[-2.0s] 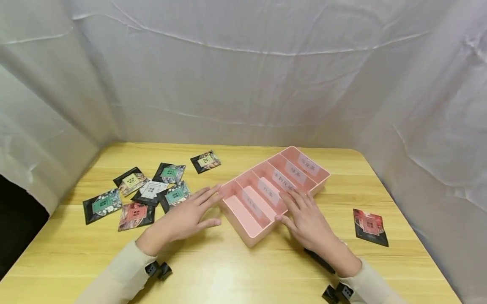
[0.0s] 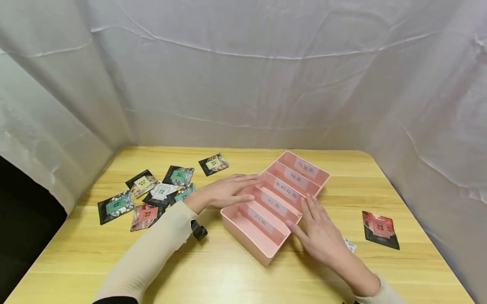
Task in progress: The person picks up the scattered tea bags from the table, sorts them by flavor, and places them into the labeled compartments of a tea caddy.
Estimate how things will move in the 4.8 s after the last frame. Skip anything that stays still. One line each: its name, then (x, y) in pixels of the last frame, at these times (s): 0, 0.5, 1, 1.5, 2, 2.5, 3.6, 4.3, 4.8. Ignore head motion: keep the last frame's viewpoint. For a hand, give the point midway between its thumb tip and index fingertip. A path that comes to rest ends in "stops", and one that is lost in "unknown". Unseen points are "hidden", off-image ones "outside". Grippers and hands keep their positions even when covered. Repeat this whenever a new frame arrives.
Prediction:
pink tea caddy with labeled compartments: (278, 203) (271, 204) (262, 203) (254, 202) stops
white and black tea bag: (347, 247) (347, 247) (347, 247) (347, 247) (347, 247) (347, 247) (347, 247) (320, 250) (315, 243)
left hand: (258, 188) (248, 194) (239, 200) (229, 206) (232, 199) (234, 193) stops
right hand: (297, 210) (294, 207) (289, 203) (280, 198) (277, 194) (297, 198) (329, 232) (329, 239) (327, 234)

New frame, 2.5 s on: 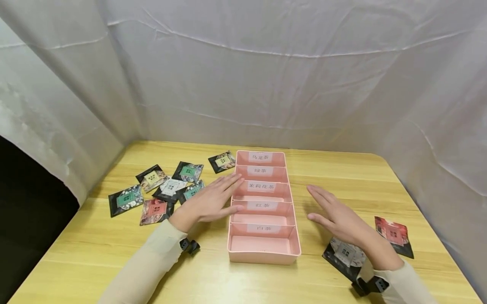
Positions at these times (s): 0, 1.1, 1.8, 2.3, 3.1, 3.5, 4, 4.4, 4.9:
white and black tea bag: (345, 257) (345, 257) (343, 255) (340, 248) (331, 226) (324, 211) (317, 194) (308, 196) (290, 209)
right hand: (309, 201) (341, 237) (340, 244) (338, 238) (332, 212) (328, 197) (322, 182) (316, 186) (296, 199)

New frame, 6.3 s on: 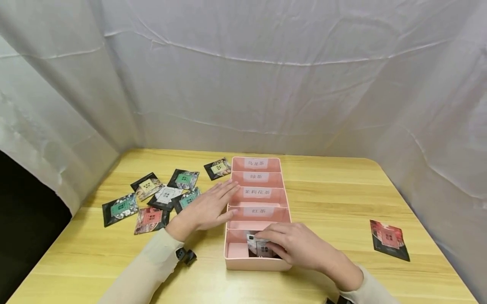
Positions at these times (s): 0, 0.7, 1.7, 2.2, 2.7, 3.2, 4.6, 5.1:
red and black tea bag: (389, 240) (389, 240) (389, 240) (389, 240) (385, 237) (387, 239) (378, 237) (366, 223)
right hand: (262, 242) (284, 223) (348, 216) (367, 215) (381, 223) (385, 228) (379, 224) (371, 212)

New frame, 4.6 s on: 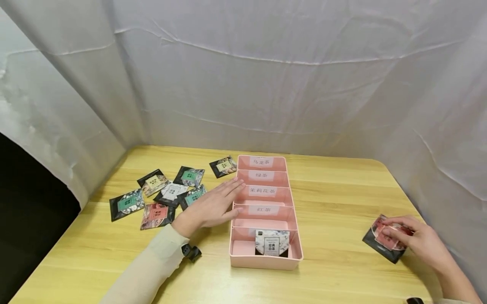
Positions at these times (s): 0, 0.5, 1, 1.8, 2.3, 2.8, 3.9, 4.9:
red and black tea bag: (387, 238) (376, 223) (355, 211) (313, 201) (293, 199) (279, 202) (267, 218) (268, 219)
right hand: (385, 226) (377, 213) (356, 202) (315, 192) (294, 188) (281, 192) (267, 213) (286, 210)

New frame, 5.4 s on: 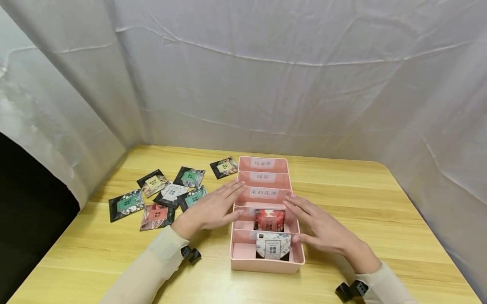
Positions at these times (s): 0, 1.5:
left hand: (247, 198) (234, 167)

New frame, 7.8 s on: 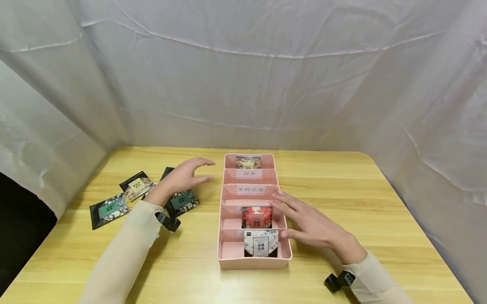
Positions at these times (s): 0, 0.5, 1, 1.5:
left hand: (216, 170) (201, 184) (195, 193) (194, 195)

